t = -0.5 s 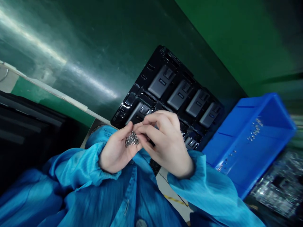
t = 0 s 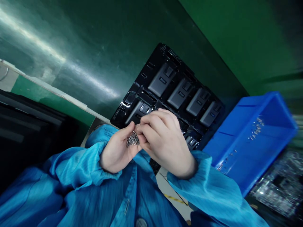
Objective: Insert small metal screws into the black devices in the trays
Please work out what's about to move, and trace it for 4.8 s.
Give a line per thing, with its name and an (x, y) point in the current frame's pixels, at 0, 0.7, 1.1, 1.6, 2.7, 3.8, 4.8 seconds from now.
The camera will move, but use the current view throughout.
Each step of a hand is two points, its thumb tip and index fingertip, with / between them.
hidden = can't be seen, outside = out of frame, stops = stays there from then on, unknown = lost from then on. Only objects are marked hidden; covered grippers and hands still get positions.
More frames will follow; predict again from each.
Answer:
handful of small metal screws: (133, 139) (130, 136) (131, 135) (131, 136) (147, 142) (148, 136) (150, 100)
small metal screw: hidden (143, 108) (141, 102) hidden hidden hidden hidden
small metal screw: hidden hidden hidden hidden hidden (152, 127) (167, 62)
left hand: (134, 123)/(147, 122) (130, 120)/(145, 118) (129, 119)/(145, 118) (129, 119)/(144, 118) (147, 120)/(164, 126) (151, 118)/(165, 121) (152, 84)/(159, 81)
right hand: (139, 131)/(139, 132) (150, 103)/(148, 107) (144, 96)/(143, 99) (148, 106)/(140, 103) (153, 132)/(150, 134) (157, 126)/(156, 128) (172, 57)/(168, 63)

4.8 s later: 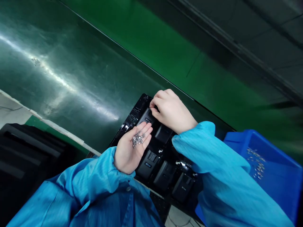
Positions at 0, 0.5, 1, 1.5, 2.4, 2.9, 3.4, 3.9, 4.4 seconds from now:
handful of small metal screws: (138, 139) (138, 137) (138, 138) (138, 138) (144, 148) (143, 138) (142, 137) (142, 136) (150, 143)
small metal screw: hidden hidden hidden hidden hidden (163, 118) (158, 113) stops
left hand: (138, 126)/(146, 122) (138, 126)/(145, 121) (137, 125)/(145, 120) (137, 126)/(146, 120) (145, 132)/(157, 134) (142, 126)/(152, 122) (140, 125)/(150, 121) (141, 124)/(149, 120) (149, 128)/(164, 124)
right hand: (153, 106)/(152, 109) (150, 104)/(148, 108) (157, 114)/(148, 108) (153, 125)/(147, 121) (150, 143)/(151, 146) (168, 118)/(167, 119) (162, 112)/(161, 114) (164, 119)/(158, 115) (165, 137)/(163, 138)

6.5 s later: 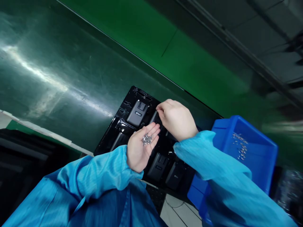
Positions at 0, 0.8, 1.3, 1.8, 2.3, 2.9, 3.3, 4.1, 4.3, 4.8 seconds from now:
handful of small metal screws: (147, 139) (149, 140) (154, 146) (153, 143) (149, 140) (149, 139) (157, 145) (158, 149) (157, 147) (160, 153)
small metal screw: hidden hidden hidden (182, 129) (169, 114) stops
left hand: (146, 126)/(155, 123) (149, 125)/(162, 122) (155, 130)/(171, 127) (155, 129)/(166, 127) (150, 126)/(159, 124) (150, 126)/(158, 123) (158, 129)/(173, 126) (157, 128)/(180, 131) (156, 128)/(175, 129) (160, 132)/(180, 134)
right hand: (161, 109)/(158, 110) (168, 134)/(164, 133) (169, 142)/(164, 143) (185, 129)/(184, 130) (172, 113)/(170, 115) (175, 123)/(167, 116) (169, 139)/(166, 140) (168, 145)/(161, 141) (171, 147)/(166, 145) (165, 144)/(164, 144)

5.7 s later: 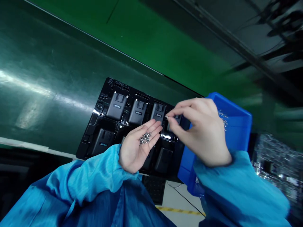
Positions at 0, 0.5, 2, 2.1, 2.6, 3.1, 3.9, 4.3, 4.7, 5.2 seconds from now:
handful of small metal screws: (145, 138) (148, 137) (149, 136) (149, 136) (148, 139) (154, 144) (151, 140) (149, 137) stops
small metal screw: (167, 117) (157, 101) hidden hidden (158, 106) stops
left hand: (148, 125)/(155, 120) (151, 126)/(156, 120) (151, 125)/(156, 120) (151, 125)/(156, 120) (148, 124)/(160, 119) (154, 129)/(168, 124) (152, 126)/(161, 122) stops
right hand: (168, 116)/(167, 117) (158, 99)/(157, 102) (167, 113)/(157, 104) (167, 113)/(157, 104) (174, 126)/(169, 122) (167, 138)/(166, 137) (176, 109)/(173, 110) (171, 107)/(167, 109) (174, 115)/(165, 111) (182, 121)/(174, 106)

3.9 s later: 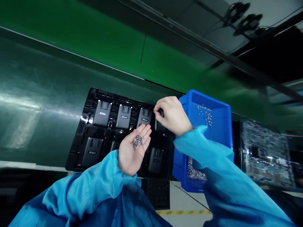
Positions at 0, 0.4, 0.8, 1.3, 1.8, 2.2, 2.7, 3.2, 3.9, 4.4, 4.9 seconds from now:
handful of small metal screws: (138, 142) (136, 140) (137, 139) (137, 139) (135, 136) (148, 147) (155, 154) (159, 156) (151, 151) (153, 148) (154, 148)
small metal screw: hidden hidden hidden hidden hidden hidden hidden hidden (181, 124) (159, 114) (158, 115)
left hand: (137, 129)/(145, 124) (136, 127)/(143, 123) (137, 127)/(144, 123) (136, 128)/(144, 122) (136, 127)/(141, 119) (147, 133)/(158, 128) (153, 138)/(168, 135) (155, 139)/(173, 140) (152, 137)/(162, 134) stops
right hand: (158, 110)/(156, 111) (154, 109)/(151, 111) (157, 115)/(149, 113) (165, 120)/(156, 107) (158, 126)/(162, 113) (172, 139)/(171, 139) (169, 150)/(167, 150) (169, 149)/(167, 150) (178, 123)/(177, 125) (161, 112)/(159, 114) (162, 115)/(159, 115)

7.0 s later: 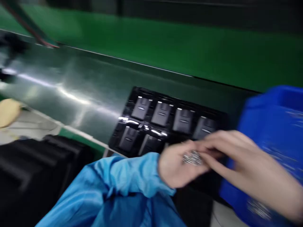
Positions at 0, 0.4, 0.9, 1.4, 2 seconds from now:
handful of small metal screws: (192, 158) (204, 157) (204, 156) (206, 154) (199, 147)
small metal screw: hidden hidden hidden (242, 141) (225, 120)
left hand: (199, 146)/(220, 151) (204, 140)/(228, 144) (205, 140)/(224, 142) (208, 138)/(227, 137) (202, 133)/(214, 131)

